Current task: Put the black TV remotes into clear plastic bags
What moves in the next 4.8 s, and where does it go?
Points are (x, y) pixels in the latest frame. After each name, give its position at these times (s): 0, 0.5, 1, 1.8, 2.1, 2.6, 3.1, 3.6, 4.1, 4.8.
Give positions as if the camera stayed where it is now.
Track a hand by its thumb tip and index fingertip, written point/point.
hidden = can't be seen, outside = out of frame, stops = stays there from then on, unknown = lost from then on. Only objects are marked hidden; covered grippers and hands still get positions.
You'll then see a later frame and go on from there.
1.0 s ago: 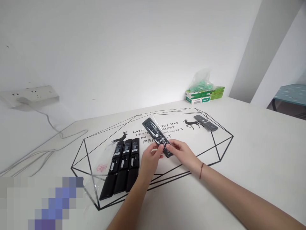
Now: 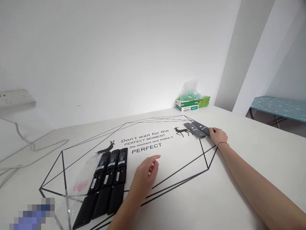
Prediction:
black TV remote: (121, 166) (121, 166) (121, 166) (140, 163) (141, 161) (143, 160) (142, 153) (144, 152) (141, 156) (142, 156)
black battery cover: (116, 199) (116, 199) (116, 199) (147, 192) (157, 179) (160, 174) (157, 167) (154, 164) (148, 169) (150, 169)
left hand: (158, 163)/(161, 158) (153, 163)/(159, 161) (103, 154)/(108, 149) (143, 165)/(143, 161) (142, 167)/(140, 156) (143, 168)/(143, 157) (144, 154)/(151, 154) (143, 156)/(156, 151) (138, 155)/(149, 152) (141, 154)/(150, 153)
right hand: (208, 128)/(210, 130) (211, 129)/(210, 127) (126, 209)/(124, 184) (148, 202)/(141, 192) (159, 183)/(151, 181) (160, 177)/(155, 173) (156, 170)/(152, 162) (155, 170)/(151, 160) (153, 178)/(145, 163) (154, 176)/(146, 161)

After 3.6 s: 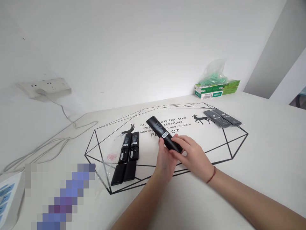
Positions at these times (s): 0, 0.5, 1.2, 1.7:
black TV remote: (164, 134) (160, 137) (162, 137) (169, 137)
black battery cover: (174, 145) (167, 149) (169, 149) (175, 148)
left hand: (162, 137)/(174, 134) (158, 136)/(167, 134) (160, 135)/(168, 135) (173, 139)/(169, 142)
right hand: (174, 151)/(170, 142) (172, 157)/(165, 143) (173, 155)/(165, 142) (174, 153)/(168, 143)

